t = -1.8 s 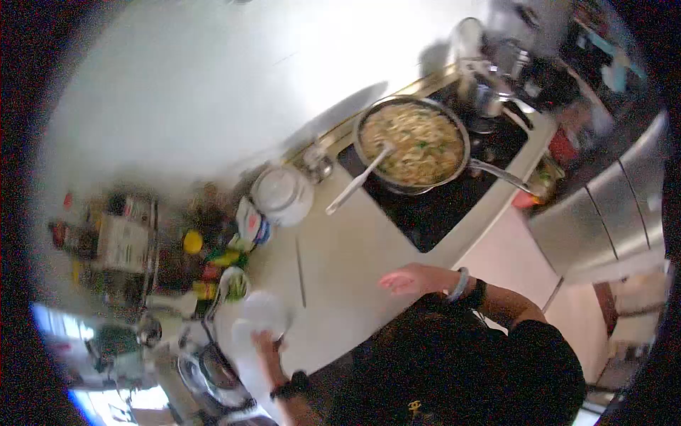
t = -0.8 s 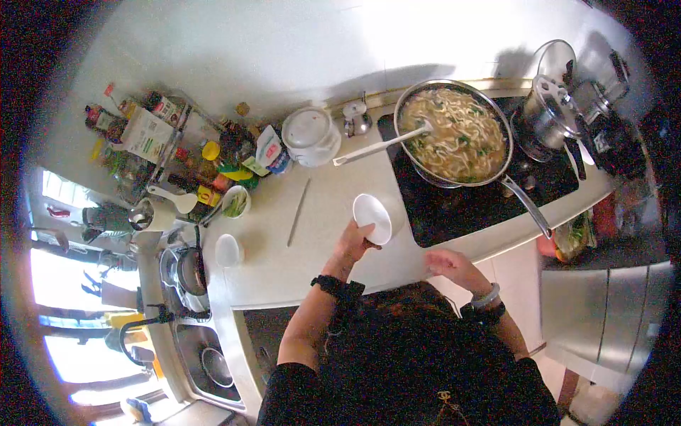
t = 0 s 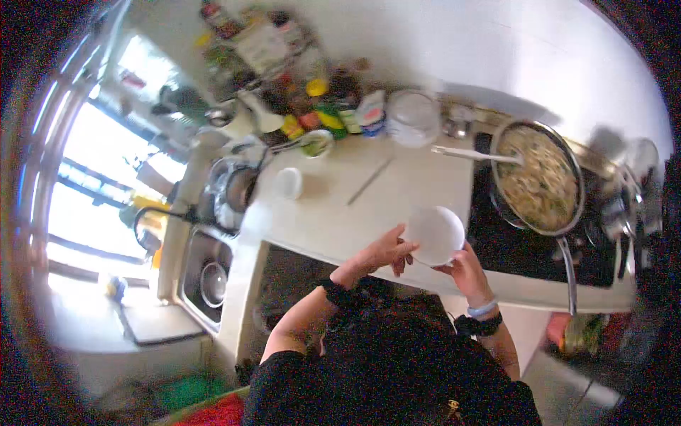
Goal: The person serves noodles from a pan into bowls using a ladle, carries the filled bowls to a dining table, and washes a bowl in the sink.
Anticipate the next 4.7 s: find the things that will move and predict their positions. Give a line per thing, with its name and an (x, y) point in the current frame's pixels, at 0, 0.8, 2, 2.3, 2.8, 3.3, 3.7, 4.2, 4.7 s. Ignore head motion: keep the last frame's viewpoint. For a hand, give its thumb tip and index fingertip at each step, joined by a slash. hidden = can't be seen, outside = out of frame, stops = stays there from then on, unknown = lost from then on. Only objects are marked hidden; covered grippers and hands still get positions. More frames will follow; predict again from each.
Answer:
white ceramic bowl: (434, 235) (188, 213) (189, 225) (196, 239) (191, 243) (175, 234) (198, 206) (247, 191) (322, 193)
white ceramic bowl: hidden (215, 213) (215, 213) (215, 213) (215, 213) (215, 213) (219, 202) (207, 196) (213, 199)
left hand: (418, 241)/(416, 234) (148, 243)/(150, 234) (194, 230)/(186, 220) (205, 242)/(197, 229) (197, 245)/(193, 234) (194, 250)/(193, 248) (219, 209)/(207, 195) (210, 202)/(193, 191) (210, 204)/(197, 191)
right hand: (453, 250)/(446, 231) (192, 207)/(196, 210) (191, 217)/(197, 211) (195, 230)/(201, 228) (191, 237)/(200, 230) (183, 236)/(172, 228) (207, 214)/(195, 198) (252, 207)/(250, 179) (331, 208)/(332, 180)

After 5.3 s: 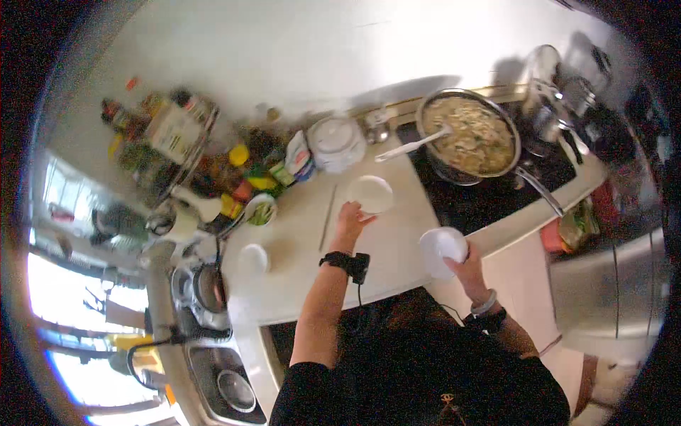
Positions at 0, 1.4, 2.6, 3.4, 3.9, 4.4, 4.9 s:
white ceramic bowl: (442, 251) (321, 279) (460, 234) (498, 251) (507, 254) (489, 247) (461, 244)
white ceramic bowl: (370, 195) (376, 179) stops
steel ladle: hidden (192, 254) (297, 249) (409, 135) (399, 119) (359, 141) (270, 263)
long metal serving spoon: (415, 144) (415, 144) (415, 144) (429, 129) (417, 117) (399, 131) (302, 234)
left hand: (360, 206)/(361, 202) (180, 253)/(179, 247) (303, 250)/(316, 249) (405, 138)/(406, 134) (396, 132)/(398, 126) (360, 172)/(356, 174) (282, 278)/(283, 279)
right hand: (444, 258)/(459, 240) (317, 280)/(341, 261) (463, 256)/(466, 236) (516, 260)/(505, 248) (524, 260)/(512, 248) (509, 252)/(495, 242) (478, 246)/(469, 238)

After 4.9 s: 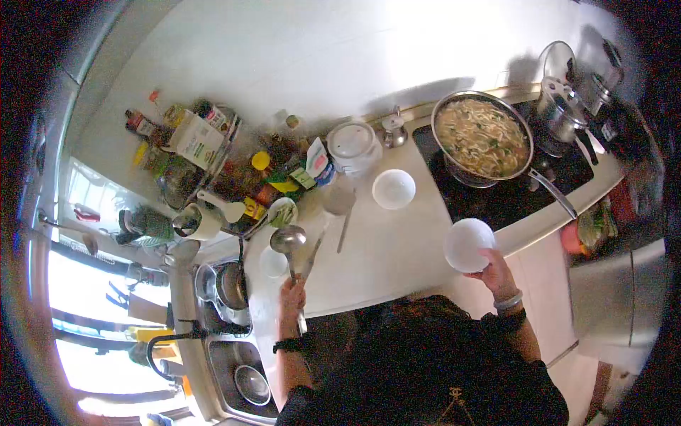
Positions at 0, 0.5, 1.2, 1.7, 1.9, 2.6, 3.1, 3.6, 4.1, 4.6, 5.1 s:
white ceramic bowl: (469, 245) (456, 242) (493, 219) (523, 213) (528, 211) (554, 204) (555, 193) (556, 187) (557, 189) (563, 177) (562, 153)
steel ladle: (291, 261) (306, 255) (390, 211) (477, 140) (488, 102) (490, 107) (509, 109) (481, 96) (492, 94) (500, 116) (502, 86)
long metal serving spoon: (321, 234) (320, 235) (362, 210) stops
left hand: (301, 275)/(302, 276) (304, 274)/(306, 275) (401, 238)/(407, 234) (467, 206)/(463, 193) (462, 140)/(461, 129) (474, 107)/(470, 105) (489, 104)/(481, 107) (459, 97)/(454, 93) (466, 94)/(470, 87) (483, 115)/(478, 116) (482, 78)/(473, 79)
right hand: (485, 248)/(478, 239) (471, 241)/(462, 238) (505, 229)/(500, 221) (535, 221)/(525, 213) (539, 221)/(530, 210) (569, 211)/(553, 202) (572, 204)/(554, 195) (574, 197)/(556, 188) (572, 198)/(560, 189) (577, 185)/(564, 180) (578, 163)/(567, 157)

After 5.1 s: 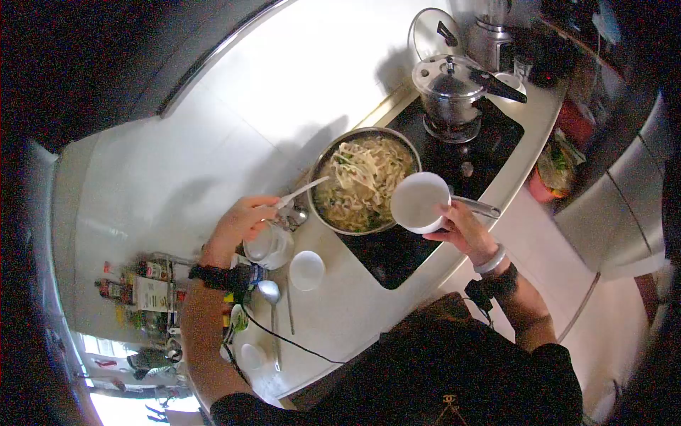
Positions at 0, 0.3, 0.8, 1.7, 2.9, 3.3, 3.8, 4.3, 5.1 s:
white ceramic bowl: (420, 202) (412, 197) (393, 185) (385, 175) (390, 205) (397, 208) stops
steel ladle: (309, 186) (286, 171) (257, 134) (321, 198) (309, 197) (316, 220) (310, 208) (305, 204) (328, 229)
left hand: (274, 208)/(277, 203) (244, 193)/(249, 186) (195, 176)/(206, 166) (284, 241)/(286, 219) (284, 231)/(286, 213) (295, 231)/(296, 221) (283, 226)/(286, 217) (280, 223)/(283, 207) (302, 242)/(306, 231)
right hand: (445, 204)/(435, 197) (438, 199)/(431, 198) (411, 183)/(401, 187) (410, 174)/(397, 175) (414, 205)/(405, 203) (419, 208)/(411, 207) stops

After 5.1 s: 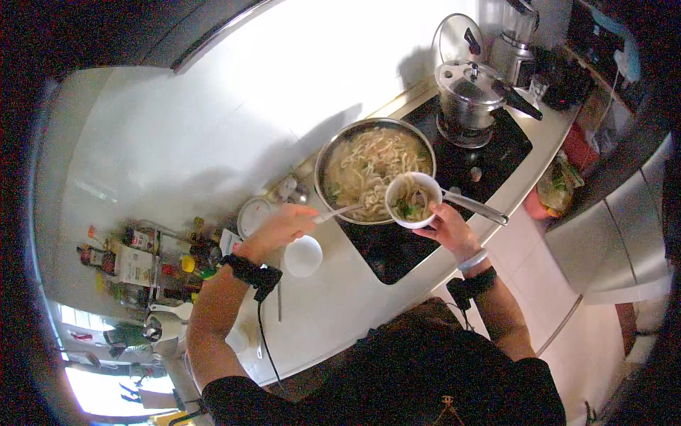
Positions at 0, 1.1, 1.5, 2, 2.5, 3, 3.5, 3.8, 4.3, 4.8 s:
white ceramic bowl: (413, 200) (414, 190) (397, 170) (391, 166) (391, 179) (387, 187) (403, 185) (409, 196) (415, 198) (415, 200)
steel ladle: (340, 211) (310, 141) (298, 108) (337, 179) (334, 165) (332, 168) (300, 168) (307, 184) (337, 218) (331, 200)
left hand: (311, 222)/(315, 210) (258, 161)/(265, 153) (226, 142)/(239, 131) (286, 213)/(292, 194) (262, 224)/(282, 194) (260, 218)/(283, 191) (251, 220)/(263, 196) (275, 218)/(283, 201) (310, 233)/(313, 218) (298, 224)/(303, 210)
right hand: (436, 201)/(426, 200) (436, 193)/(428, 192) (424, 182)/(412, 176) (413, 168)/(406, 170) (416, 178)/(408, 179) (410, 185)/(406, 186) (430, 191)/(422, 189) (433, 199)/(422, 195) (437, 201)/(425, 197) (437, 204)/(426, 199)

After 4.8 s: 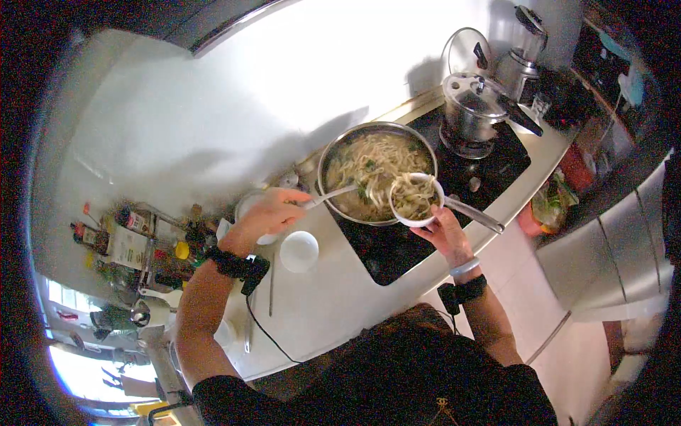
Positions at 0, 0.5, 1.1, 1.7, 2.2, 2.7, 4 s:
white ceramic bowl: (416, 199) (417, 196) (416, 192) (418, 191) (414, 190) (413, 185) (390, 165)
steel ladle: (335, 193) (329, 172) (353, 166) (373, 177) (393, 167) (367, 160) (335, 207)
left hand: (301, 213)/(307, 200) (286, 191)/(293, 179) (288, 193)/(297, 174) (309, 221)/(322, 198) (310, 197)/(342, 177) (283, 203)/(312, 180) (297, 235)/(309, 226)
right hand: (438, 204)/(427, 200) (438, 201)/(429, 198) (437, 197)/(429, 194) (437, 196)/(429, 194) (436, 191)/(425, 192) (434, 190)/(425, 187) (417, 163)/(403, 162)

